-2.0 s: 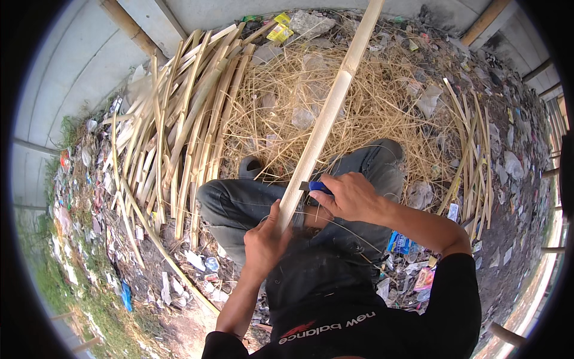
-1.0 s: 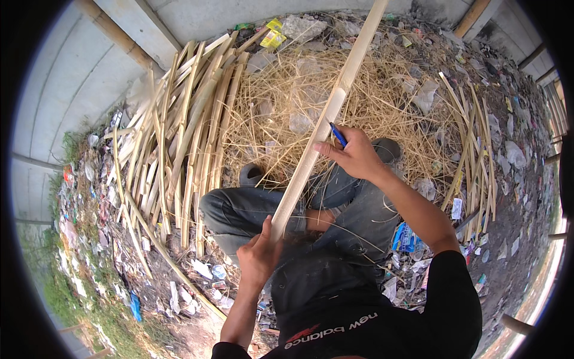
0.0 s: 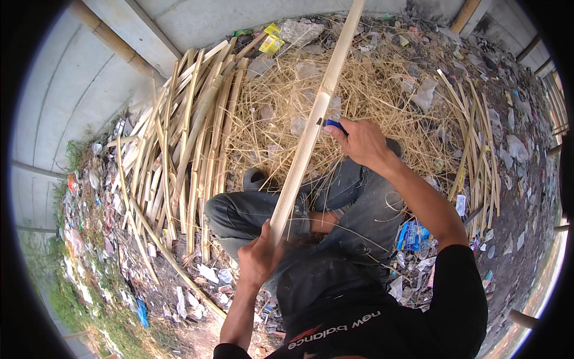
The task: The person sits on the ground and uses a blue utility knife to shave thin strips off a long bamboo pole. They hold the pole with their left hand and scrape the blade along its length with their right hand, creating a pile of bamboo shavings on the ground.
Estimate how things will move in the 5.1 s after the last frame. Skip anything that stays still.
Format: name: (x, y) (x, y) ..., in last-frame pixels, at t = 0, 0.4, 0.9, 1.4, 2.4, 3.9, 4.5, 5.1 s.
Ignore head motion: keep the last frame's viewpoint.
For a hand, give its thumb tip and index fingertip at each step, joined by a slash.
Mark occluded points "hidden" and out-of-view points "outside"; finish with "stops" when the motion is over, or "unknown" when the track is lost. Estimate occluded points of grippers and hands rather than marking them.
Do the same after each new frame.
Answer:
long flat bamboo strip: (317, 118) (315, 143) (320, 146) (331, 160) (306, 166) (295, 115) (296, 214) (279, 190)
blue utility knife: (334, 125) (347, 109) (352, 109) (378, 105) (324, 139) (316, 157) (334, 206) (354, 131)
left hand: (279, 242)/(266, 218) (286, 250)/(276, 231) (287, 253)/(278, 234) (293, 256)/(300, 234) (288, 256)/(295, 237) (294, 200)/(272, 174) (277, 233)/(270, 214) (275, 203)/(269, 202)
right hand: (328, 132)/(344, 134) (341, 113)/(355, 113) (337, 114)/(341, 105) (360, 88)/(356, 90) (309, 170)/(327, 175) (308, 168)/(314, 158) (340, 201)/(338, 198) (337, 143)/(346, 135)

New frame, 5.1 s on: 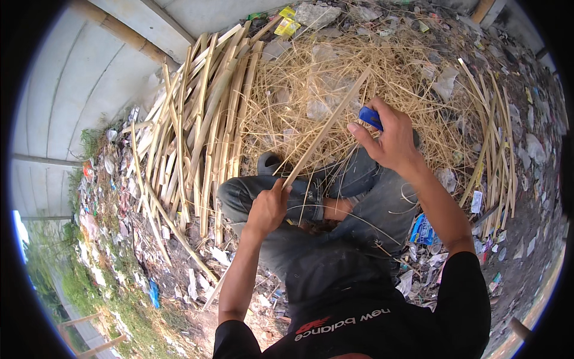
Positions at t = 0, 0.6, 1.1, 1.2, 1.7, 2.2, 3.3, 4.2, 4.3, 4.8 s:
long flat bamboo strip: (293, 176) (290, 186) (292, 201) (294, 208) (299, 184) (304, 200) (304, 190) (296, 183) (297, 180) (300, 192)
blue utility knife: (370, 118) (330, 133) (364, 109) (357, 118) (316, 172) (333, 148) (321, 176) (345, 134) (322, 161) (320, 179)
left hand: (289, 189)/(282, 187) (290, 195)/(282, 198) (280, 220)/(274, 221) (277, 233)/(271, 234) (295, 199)/(299, 216) (302, 215)/(301, 231) (303, 204)/(300, 217) (285, 209)/(282, 212) (289, 204)/(285, 207) (288, 213)/(281, 217)
right hand: (353, 129)/(362, 121) (321, 147)/(334, 148) (361, 108)/(368, 120) (397, 86)/(399, 103) (314, 177)/(330, 177) (326, 159)/(341, 163) (318, 185)/(334, 183) (350, 130)/(361, 137) (322, 166)/(336, 163) (320, 178)/(337, 178)

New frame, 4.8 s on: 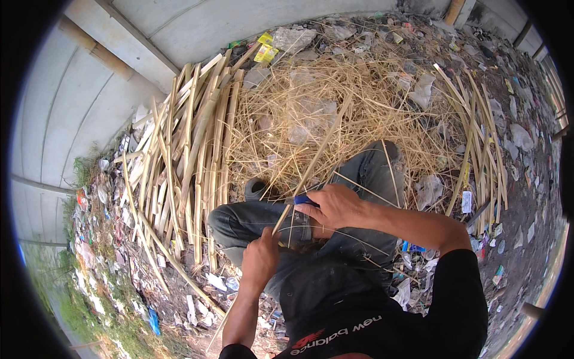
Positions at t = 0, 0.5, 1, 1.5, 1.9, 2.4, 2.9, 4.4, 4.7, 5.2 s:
long flat bamboo strip: (285, 214) (273, 206) (284, 203) (286, 204) (278, 218) (279, 207) (273, 206) (318, 224) (327, 219) (341, 214)
blue utility knife: (303, 200) (357, 112) (293, 208) (306, 186) (312, 172) (320, 153) (355, 115) (416, 170) (390, 186) (391, 189)
left hand: (275, 235)/(269, 239) (264, 235)/(262, 235) (278, 219)/(272, 210) (279, 226)/(275, 215) (265, 249)/(262, 236) (270, 234)/(263, 218) (265, 234)/(259, 219) (270, 258)/(277, 241) (278, 253)/(286, 237) (307, 243)/(311, 230)
right hand: (302, 199)/(320, 197) (354, 115)/(361, 135) (292, 213)/(311, 208) (304, 183)/(319, 183) (387, 79)/(388, 102) (306, 160)/(318, 166) (330, 117)/(338, 110) (415, 171)/(413, 182) (388, 188)/(392, 199) (388, 188)/(391, 202)

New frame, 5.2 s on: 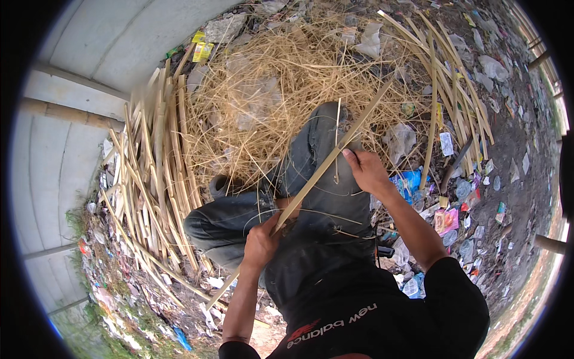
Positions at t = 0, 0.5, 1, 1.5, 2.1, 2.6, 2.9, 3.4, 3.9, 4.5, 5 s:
long flat bamboo strip: (304, 191) (327, 168) (330, 170) (329, 168) (328, 169) (328, 168) (330, 169) (336, 166) (338, 163) (340, 166) (335, 169)
blue utility knife: (350, 153) (339, 166) (351, 174) (352, 161) (386, 170) (359, 137) (354, 147) (350, 164) (358, 150) (357, 161) (366, 141)
left hand: (278, 228)/(278, 215) (327, 174)/(320, 173) (327, 181)/(324, 168) (322, 184)/(320, 163) (324, 175)/(324, 172) (325, 178)/(319, 190) (327, 176)/(320, 189) (338, 169)/(330, 180) (337, 170)/(329, 178) (337, 174)/(327, 182) (332, 172)/(321, 177)
right hand: (344, 153)/(355, 165) (337, 164)/(348, 176) (342, 164)/(353, 175) (337, 163)/(347, 175) (364, 168)/(369, 181) (356, 140)/(365, 151) (352, 146)/(362, 160) (343, 163)/(353, 172) (345, 155)/(361, 173) (339, 167)/(350, 173) (366, 143)/(368, 142)

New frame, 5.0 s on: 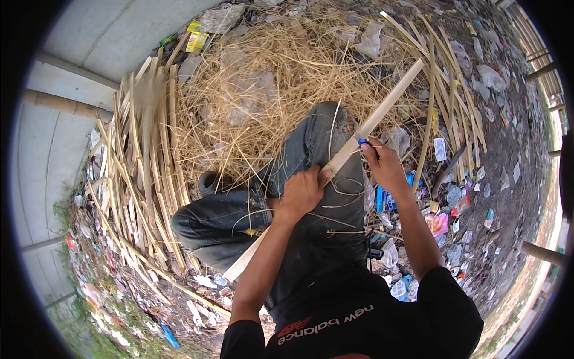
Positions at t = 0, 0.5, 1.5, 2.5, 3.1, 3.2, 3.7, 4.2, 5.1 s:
long flat bamboo strip: (330, 170) (330, 168) (331, 168) (335, 163) (333, 166) (331, 166) (325, 172) (308, 188) (294, 194)
blue utility knife: (364, 144) (383, 139) (358, 156) (361, 158) (366, 151) (362, 156) (351, 164) (381, 138) (358, 163)
left hand: (327, 173)/(315, 177) (324, 171)/(314, 174) (324, 171)/(314, 175) (331, 164)/(322, 172) (328, 164)/(319, 172) (326, 165)/(317, 173) (313, 178)/(303, 186) (283, 206)/(275, 211) (247, 227)/(239, 233)
right hand: (364, 145)/(366, 144) (377, 138)/(383, 144) (360, 153)/(362, 165) (350, 162)/(357, 175) (362, 155)/(368, 164) (359, 160)/(365, 168) (351, 162)/(362, 168) (370, 145)/(378, 152) (360, 161)/(369, 164)

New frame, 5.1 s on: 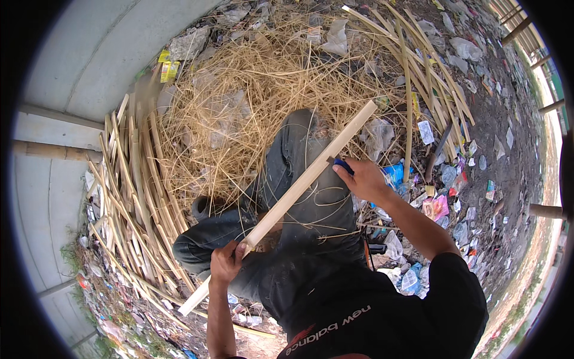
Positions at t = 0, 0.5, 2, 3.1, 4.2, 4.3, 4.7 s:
long flat bamboo strip: (283, 205) (277, 210) (274, 207) (294, 188) (304, 182) stops
blue utility knife: (341, 163) (356, 143) (348, 154) (325, 176) (329, 162) (329, 162) (331, 158)
left hand: (244, 244)/(237, 251) (240, 247)/(233, 254) (233, 242)/(226, 248) (283, 209)/(279, 197) (306, 186)/(304, 186) stops
right hand: (342, 161)/(353, 163) (354, 147)/(363, 151) (351, 148)/(358, 150) (327, 169)/(339, 172) (319, 171)/(331, 172) (320, 168)/(332, 170) (325, 162)/(340, 167)

